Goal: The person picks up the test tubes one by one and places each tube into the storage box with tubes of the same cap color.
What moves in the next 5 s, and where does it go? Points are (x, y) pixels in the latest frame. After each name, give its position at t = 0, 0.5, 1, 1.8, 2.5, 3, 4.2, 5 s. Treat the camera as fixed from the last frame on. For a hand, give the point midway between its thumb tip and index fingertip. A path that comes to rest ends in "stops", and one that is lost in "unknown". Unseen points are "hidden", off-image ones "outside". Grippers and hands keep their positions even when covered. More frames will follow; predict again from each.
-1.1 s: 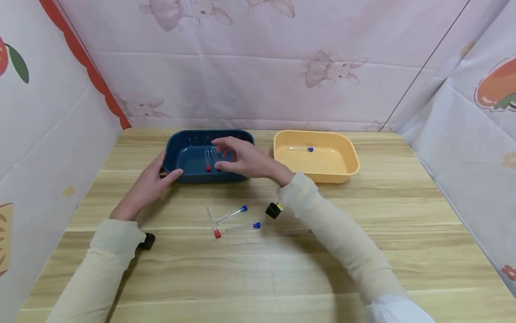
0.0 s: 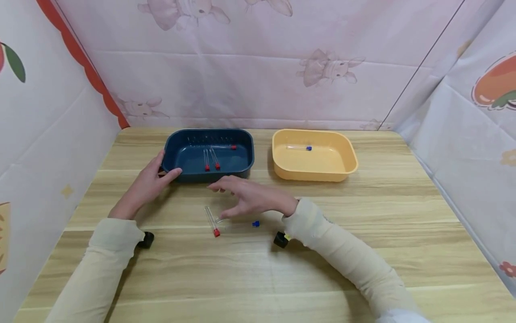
red-capped test tube: (212, 221) (212, 221) (212, 221) (211, 220) (211, 220) (211, 220) (210, 211) (208, 184)
right hand: (211, 204) (210, 211) (207, 216) (205, 219) (205, 221) (205, 221) (205, 211) (203, 185)

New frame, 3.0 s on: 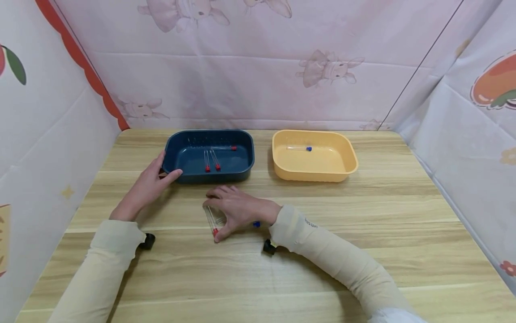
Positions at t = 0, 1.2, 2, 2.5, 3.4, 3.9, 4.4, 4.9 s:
red-capped test tube: (211, 221) (211, 212) (209, 185) (208, 169) (207, 150) (203, 147) (200, 150) (200, 155)
right hand: (206, 222) (205, 213) (204, 186) (203, 170) (201, 149) (198, 147) (194, 148) (194, 153)

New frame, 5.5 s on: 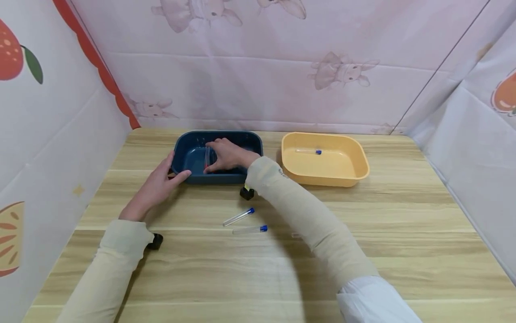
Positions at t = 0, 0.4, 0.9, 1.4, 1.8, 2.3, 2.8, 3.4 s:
right hand: (201, 157) (201, 159) (201, 160) (202, 159) (204, 156) (211, 151) (216, 151) unknown

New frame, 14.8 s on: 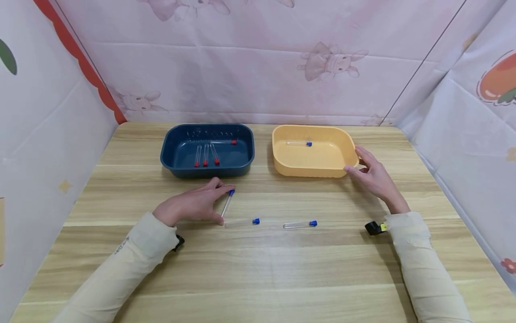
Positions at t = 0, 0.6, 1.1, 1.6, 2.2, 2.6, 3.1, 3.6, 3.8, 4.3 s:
blue-capped test tube: (227, 205) (223, 201) (245, 187) (273, 163) (294, 148) (300, 147) (305, 153) (307, 157) (310, 160) (310, 168)
yellow storage box: (315, 152) (315, 152) (315, 152) (315, 152) (315, 152) (315, 152) (315, 152) (315, 152) (310, 156) (308, 163)
left hand: (227, 205) (224, 202) (245, 188) (273, 164) (293, 150) (298, 149) (303, 155) (306, 159) (307, 164) (308, 172)
right hand: (345, 158) (346, 157) (346, 157) (346, 156) (345, 156) (346, 157) (346, 157) (345, 158) (343, 163) (340, 170)

